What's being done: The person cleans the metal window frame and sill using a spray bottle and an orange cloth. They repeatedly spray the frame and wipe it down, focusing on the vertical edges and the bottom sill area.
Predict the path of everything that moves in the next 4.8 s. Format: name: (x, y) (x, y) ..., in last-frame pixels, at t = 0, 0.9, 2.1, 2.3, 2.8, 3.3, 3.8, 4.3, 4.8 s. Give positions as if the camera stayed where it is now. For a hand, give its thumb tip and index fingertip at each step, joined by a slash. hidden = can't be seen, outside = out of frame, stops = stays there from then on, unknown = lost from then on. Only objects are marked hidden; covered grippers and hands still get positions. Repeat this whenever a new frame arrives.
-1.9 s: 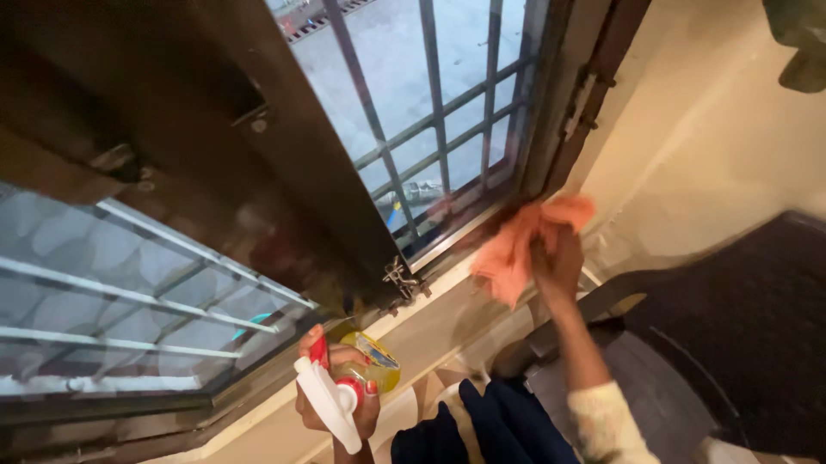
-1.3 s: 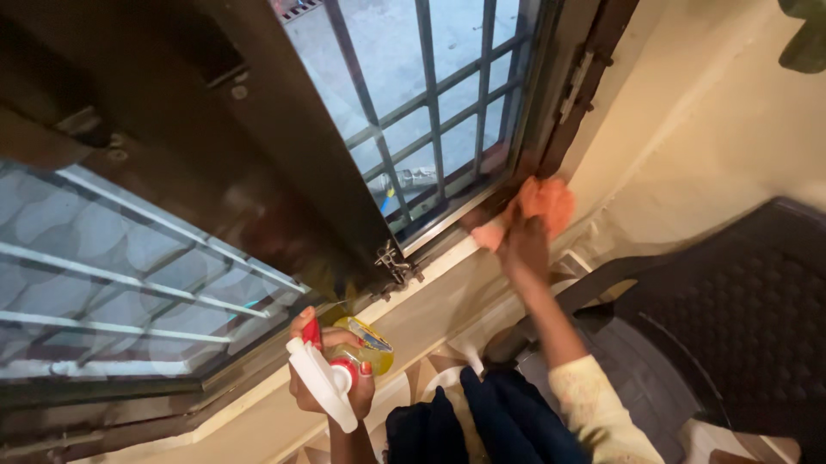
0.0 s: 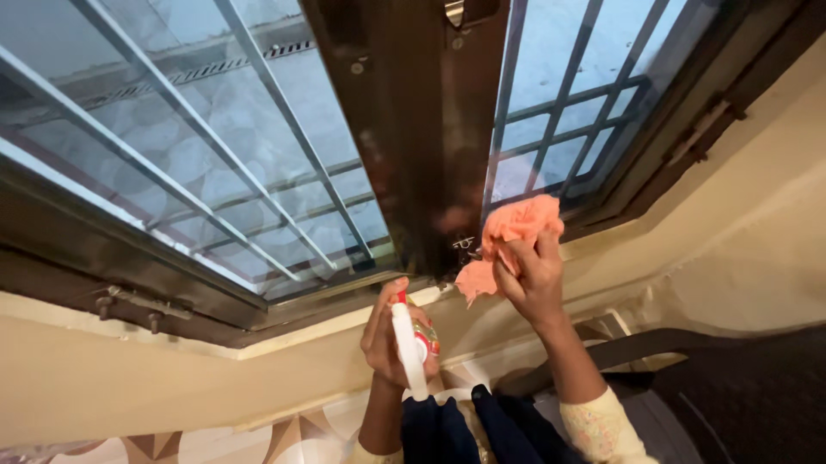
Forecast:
spray bottle of yellow liquid with white and red trigger: (417, 343) (418, 337) (316, 335) (306, 331) (303, 337) (313, 355) (308, 353) (308, 352) (302, 356)
orange cloth: (514, 235) (491, 118) (466, 209) (441, 277) (411, 262) (420, 257) (436, 296) (446, 264) (466, 259)
left hand: (427, 332)/(383, 290) (430, 328)/(397, 280) (332, 322)/(290, 287) (323, 325)/(289, 288) (324, 330)/(289, 291) (333, 346)/(299, 304) (329, 343)/(299, 310) (328, 347)/(299, 308) (325, 354)/(276, 310)
right hand: (496, 261)/(501, 243) (431, 169)/(414, 154) (412, 234)/(412, 219) (394, 301)/(396, 276) (371, 277)/(420, 245) (361, 262)/(416, 240) (396, 315)/(440, 287) (392, 270)/(434, 252) (466, 258)/(477, 240)

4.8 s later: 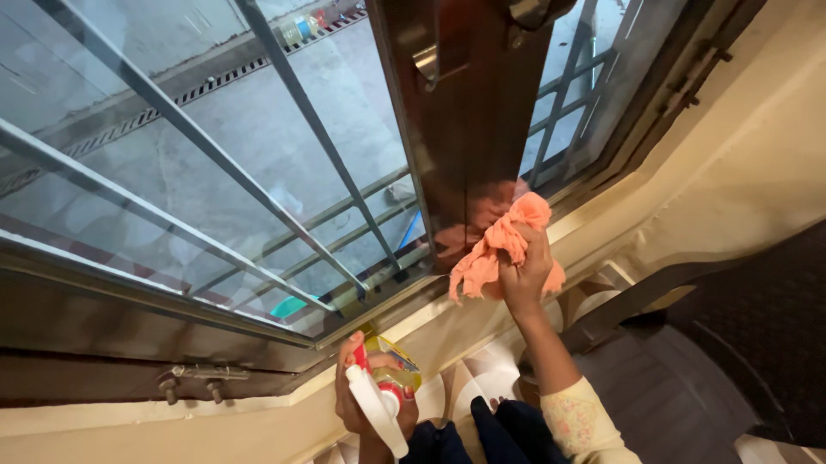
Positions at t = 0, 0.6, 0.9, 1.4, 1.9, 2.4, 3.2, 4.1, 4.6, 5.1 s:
spray bottle of yellow liquid with white and red trigger: (383, 391) (382, 397) (382, 398) (385, 398) (389, 406) (345, 410) (315, 430) (316, 423) (325, 435) (316, 440)
orange cloth: (506, 247) (497, 277) (565, 297) (505, 384) (465, 278) (459, 294) (451, 250) (434, 219) (417, 243) (387, 263)
left hand: (406, 381)/(342, 349) (401, 381)/(339, 358) (401, 381)/(338, 360) (403, 380)/(342, 358) (391, 391)/(355, 371) (367, 389)/(330, 374) (339, 409)/(276, 393) (331, 408)/(275, 382) (313, 420)/(288, 383) (326, 417)/(292, 400)
right hand: (504, 247)/(513, 227) (520, 284)/(521, 265) (573, 289)/(567, 272) (516, 331)/(508, 300) (439, 293)/(464, 258) (439, 314)/(448, 282) (403, 299)/(401, 284) (396, 225)/(406, 229) (367, 256)/(367, 249) (346, 302)/(336, 291)

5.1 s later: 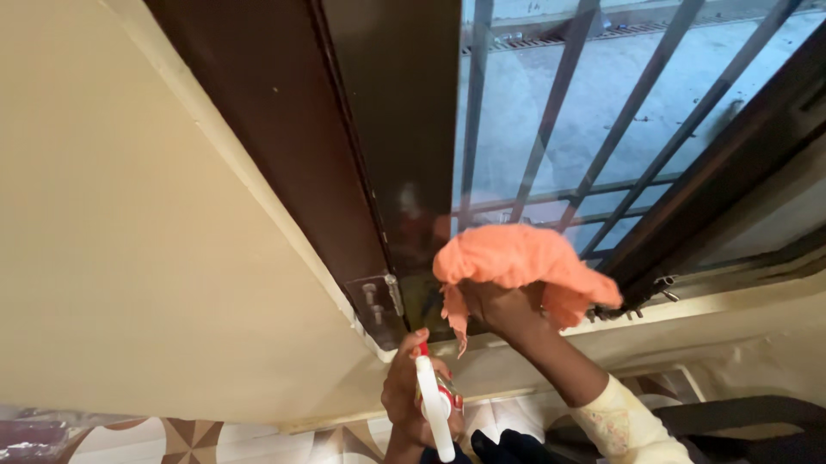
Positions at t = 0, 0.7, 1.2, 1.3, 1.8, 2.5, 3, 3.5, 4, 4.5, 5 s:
spray bottle of yellow liquid with white and red trigger: (439, 400) (432, 396) (439, 413) (437, 413) (436, 421) (433, 418) (421, 404) (425, 390) (476, 381) (464, 398) (465, 399)
orange cloth: (519, 264) (514, 272) (455, 287) (455, 284) (478, 300) (621, 239) (492, 294) (574, 270) (583, 299) (515, 315) (579, 316)
left hand: (448, 381)/(428, 351) (444, 386)/(405, 344) (455, 401)/(413, 357) (457, 404)/(413, 363) (456, 405)/(414, 365) (435, 395)/(410, 354) (445, 393)/(403, 348) (446, 385)/(402, 337) (497, 374)/(459, 319) (477, 381)/(445, 346) (488, 403)/(446, 354)
right hand: (464, 286)/(459, 273) (453, 298)/(453, 288) (397, 312)/(390, 301) (395, 304)/(389, 293) (430, 312)/(428, 299) (490, 282)/(496, 266) (473, 313)/(475, 298) (505, 288)/(512, 273) (534, 312)/(534, 305) (465, 338)/(459, 322) (540, 327)/(540, 312)

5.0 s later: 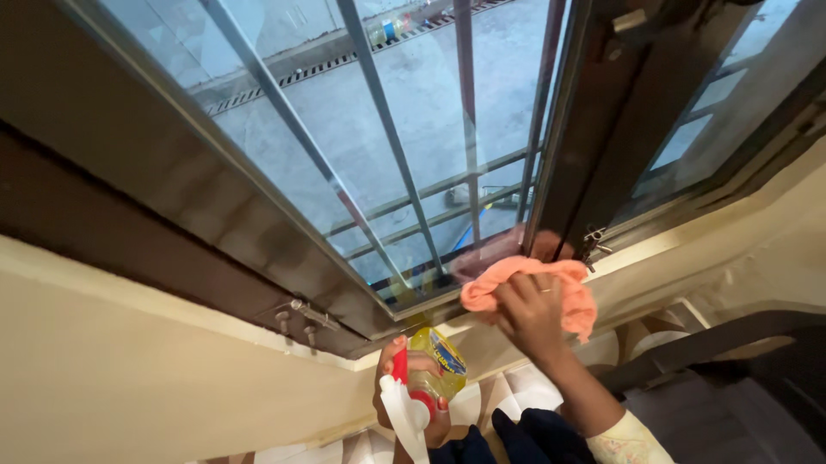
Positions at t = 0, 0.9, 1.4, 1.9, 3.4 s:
spray bottle of yellow liquid with white and red trigger: (421, 393) (431, 380) (482, 358) (481, 365) (464, 369)
orange cloth: (533, 286) (544, 278) (547, 261) (532, 214) (543, 253)
left hand: (442, 393)/(399, 353) (451, 373)/(404, 336) (500, 348)/(464, 306) (498, 354)/(464, 317) (490, 372)/(437, 326)
right hand: (499, 303)/(495, 289) (510, 300)/(511, 280) (519, 283)/(521, 260) (510, 238)/(529, 221) (515, 271)/(529, 259)

